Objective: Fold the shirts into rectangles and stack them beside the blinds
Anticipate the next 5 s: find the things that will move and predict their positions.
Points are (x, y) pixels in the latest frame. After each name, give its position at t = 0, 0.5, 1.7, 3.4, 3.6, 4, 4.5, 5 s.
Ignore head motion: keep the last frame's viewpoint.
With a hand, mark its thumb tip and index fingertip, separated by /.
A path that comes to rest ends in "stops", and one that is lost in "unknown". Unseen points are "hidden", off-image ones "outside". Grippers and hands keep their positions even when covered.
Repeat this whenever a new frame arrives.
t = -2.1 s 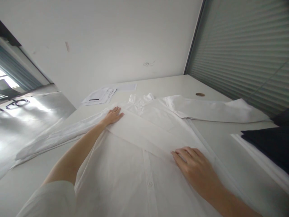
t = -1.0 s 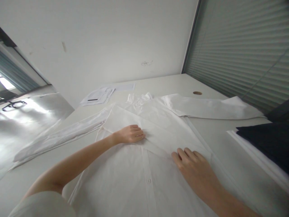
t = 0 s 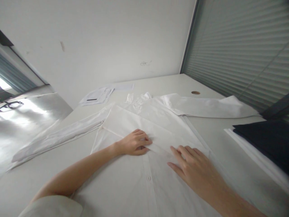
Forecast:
left hand: (148, 150)/(152, 144) (147, 150)/(153, 143) (121, 117)/(122, 109) (123, 120)/(124, 115) (123, 120)/(124, 115) (115, 111)/(123, 111) (111, 125)/(112, 117) (93, 163)/(99, 158)
right hand: (171, 160)/(171, 151) (153, 167)/(152, 141) (174, 175)/(168, 150) (218, 101)/(218, 105) unknown

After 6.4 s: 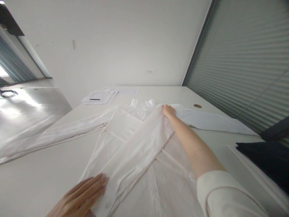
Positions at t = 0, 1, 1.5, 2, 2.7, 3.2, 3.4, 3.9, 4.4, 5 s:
left hand: (93, 211)/(106, 191) (90, 211)/(103, 190) (108, 176)/(107, 165) (111, 177)/(112, 166) (147, 183)/(150, 158) (147, 196)/(152, 165) unknown
right hand: (162, 105)/(164, 108) (161, 104)/(164, 107) (171, 118)/(174, 121) (169, 115)/(170, 114) (146, 142)/(139, 132) (156, 125)/(152, 117) (157, 121)/(156, 114) (150, 126)/(148, 118) (140, 128)/(151, 133) (160, 111)/(167, 114)

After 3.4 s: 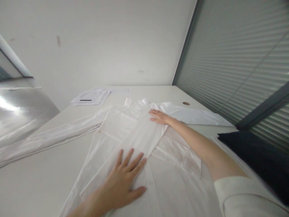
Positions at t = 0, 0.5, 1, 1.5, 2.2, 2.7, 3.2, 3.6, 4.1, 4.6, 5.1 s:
right hand: (150, 119)/(149, 112) (144, 124)/(142, 116) (135, 126)/(145, 131) (152, 109)/(160, 112) (149, 105)/(149, 105) (149, 104)/(149, 105) (153, 107)/(152, 106) (155, 107)/(153, 105) (156, 108)/(153, 105) (155, 111)/(150, 110) (146, 113)/(143, 110)

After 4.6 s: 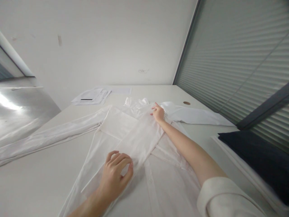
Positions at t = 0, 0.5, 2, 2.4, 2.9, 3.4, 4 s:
left hand: (130, 162)/(133, 166) (133, 165)/(136, 151) (122, 97)/(123, 98) (129, 105)/(127, 99) (131, 108)/(135, 103) (133, 107)/(132, 110) (130, 110)/(134, 108)
right hand: (155, 110)/(151, 109) (146, 113)/(143, 109) (145, 115)/(143, 113) (145, 115)/(143, 113) (145, 115)/(143, 113) (147, 114)/(147, 102) (146, 114)/(147, 102)

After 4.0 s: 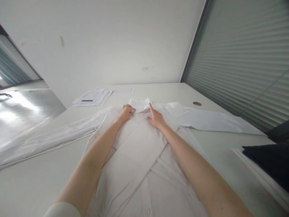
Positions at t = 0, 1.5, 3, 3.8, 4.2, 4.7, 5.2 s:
white button-up shirt: (143, 160) (144, 160) (144, 159) (142, 164) (143, 164) (145, 162) (140, 169)
left hand: (131, 113)/(135, 110) (124, 108)/(128, 107) (139, 113)/(131, 106) (127, 150)/(126, 134) (122, 157)/(121, 140) (132, 152)/(132, 144) outside
right hand: (149, 117)/(150, 104) (141, 116)/(143, 114) (140, 116)/(144, 111) (140, 116)/(143, 112) (145, 115)/(146, 112) (172, 124)/(175, 121) (177, 130)/(176, 127)

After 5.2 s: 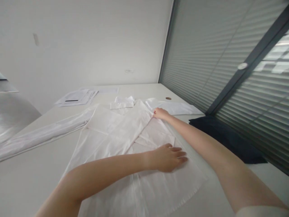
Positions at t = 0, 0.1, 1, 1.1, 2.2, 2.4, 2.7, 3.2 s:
left hand: (181, 165)/(186, 162) (185, 166)/(191, 164) (189, 161)/(186, 160) (191, 161)/(186, 160) (170, 171)/(165, 173) (160, 174)/(154, 176) (150, 176)/(146, 179) (134, 187)/(132, 188)
right hand: (153, 117)/(153, 115) (154, 117)/(153, 115) (158, 119)/(156, 117) (158, 119)/(156, 118) (146, 107)/(148, 108) (145, 105)/(147, 103) (143, 102)/(145, 100) (138, 99)/(141, 97)

